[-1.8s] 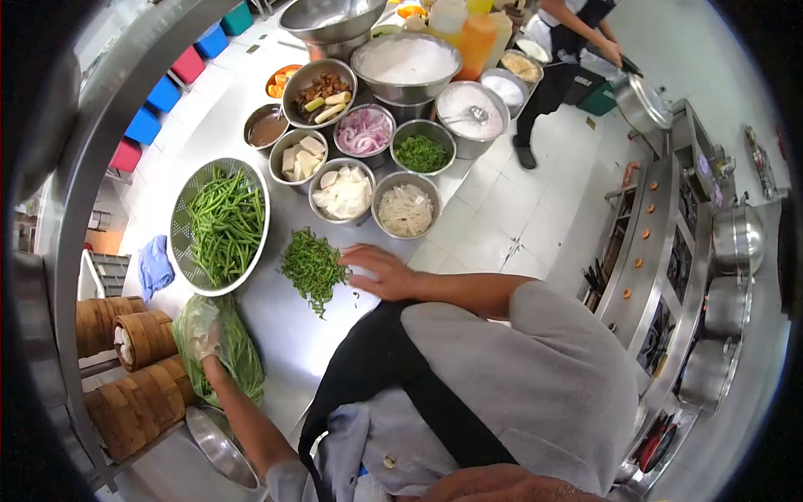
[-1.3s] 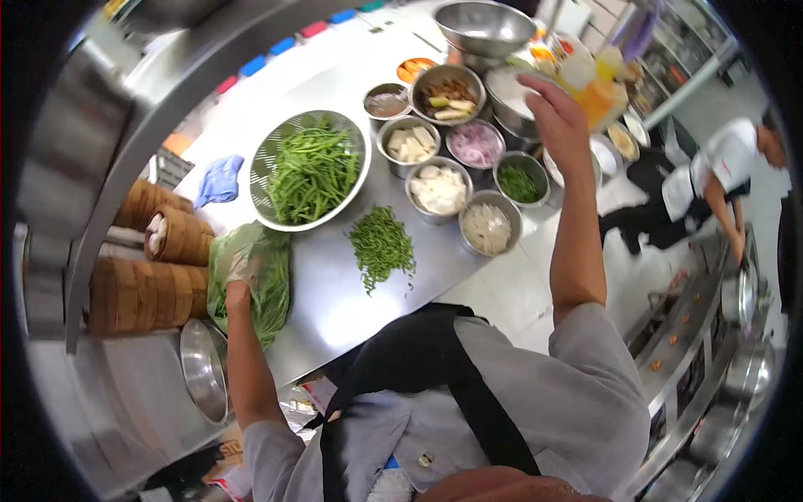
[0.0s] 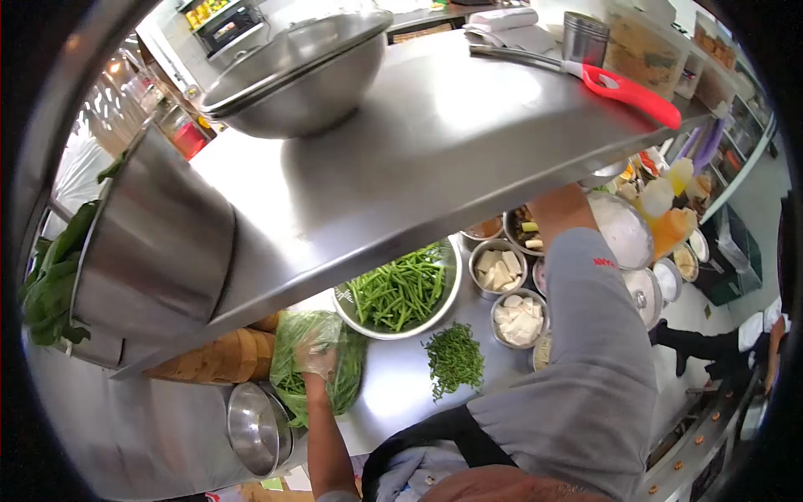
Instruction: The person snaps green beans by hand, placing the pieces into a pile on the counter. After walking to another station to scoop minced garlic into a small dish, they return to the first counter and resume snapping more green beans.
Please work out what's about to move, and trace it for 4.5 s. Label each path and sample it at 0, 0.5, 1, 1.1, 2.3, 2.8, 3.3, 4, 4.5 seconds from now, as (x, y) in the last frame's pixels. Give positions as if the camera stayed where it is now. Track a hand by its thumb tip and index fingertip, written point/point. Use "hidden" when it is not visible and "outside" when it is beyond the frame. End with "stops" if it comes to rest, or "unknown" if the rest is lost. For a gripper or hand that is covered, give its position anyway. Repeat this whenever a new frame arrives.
handful of green beans: hidden hidden hidden hidden (302, 373) (291, 393) (275, 408) (389, 392) (390, 392)
left hand: (332, 342)/(321, 328) (332, 344)/(324, 328) (327, 352)/(317, 339) (316, 354)/(311, 345) (313, 378)/(314, 360) (302, 405)/(297, 388) (283, 412)/(276, 400) (406, 410)/(412, 393) (401, 407)/(395, 390)
right hand: (496, 139)/(504, 142) (479, 145)/(485, 147) (397, 315)/(390, 307) (411, 342)/(400, 326) (461, 168)/(452, 162) (392, 355)/(385, 339) (452, 410)/(447, 403) (479, 411)/(467, 405) (425, 408)/(415, 390)

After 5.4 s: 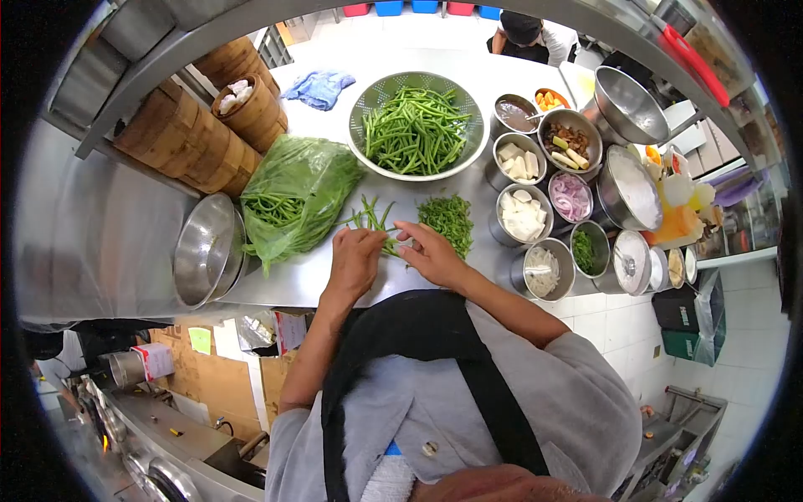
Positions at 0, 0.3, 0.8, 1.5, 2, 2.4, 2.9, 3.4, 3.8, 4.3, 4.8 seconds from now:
single green bean: (386, 231) (395, 238) (391, 230) (383, 256) hidden hidden hidden hidden hidden hidden hidden
single green bean: hidden hidden hidden hidden hidden hidden (397, 232) (377, 234) (353, 236) hidden hidden
left hand: (380, 245)/(384, 236) (389, 245)/(388, 237) (387, 240)/(388, 241) (387, 233)/(385, 228) (359, 236)/(356, 232) (387, 260)/(379, 254) (395, 245)/(384, 246) (376, 226)/(371, 229) (361, 233)/(357, 232) (367, 257)/(358, 252) (376, 246)/(367, 245)
right hand: (402, 250)/(397, 233) (402, 245)/(399, 237) (416, 233)/(412, 236) (401, 250)/(395, 256) (430, 221)/(423, 228) (405, 241)/(395, 234) (409, 229)/(405, 235) (399, 250)/(392, 250) (412, 216)/(407, 226) (398, 237)/(392, 239) (407, 232)/(404, 239)

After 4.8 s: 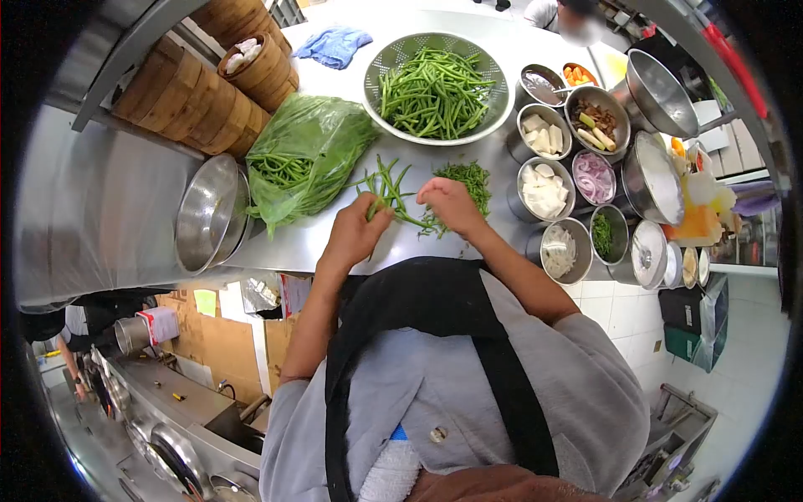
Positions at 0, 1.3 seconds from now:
single green bean: (374, 210) (412, 210)
left hand: (387, 211)/(378, 210) (407, 218)/(404, 207)
right hand: (421, 199)/(418, 206) (423, 215)/(426, 213)

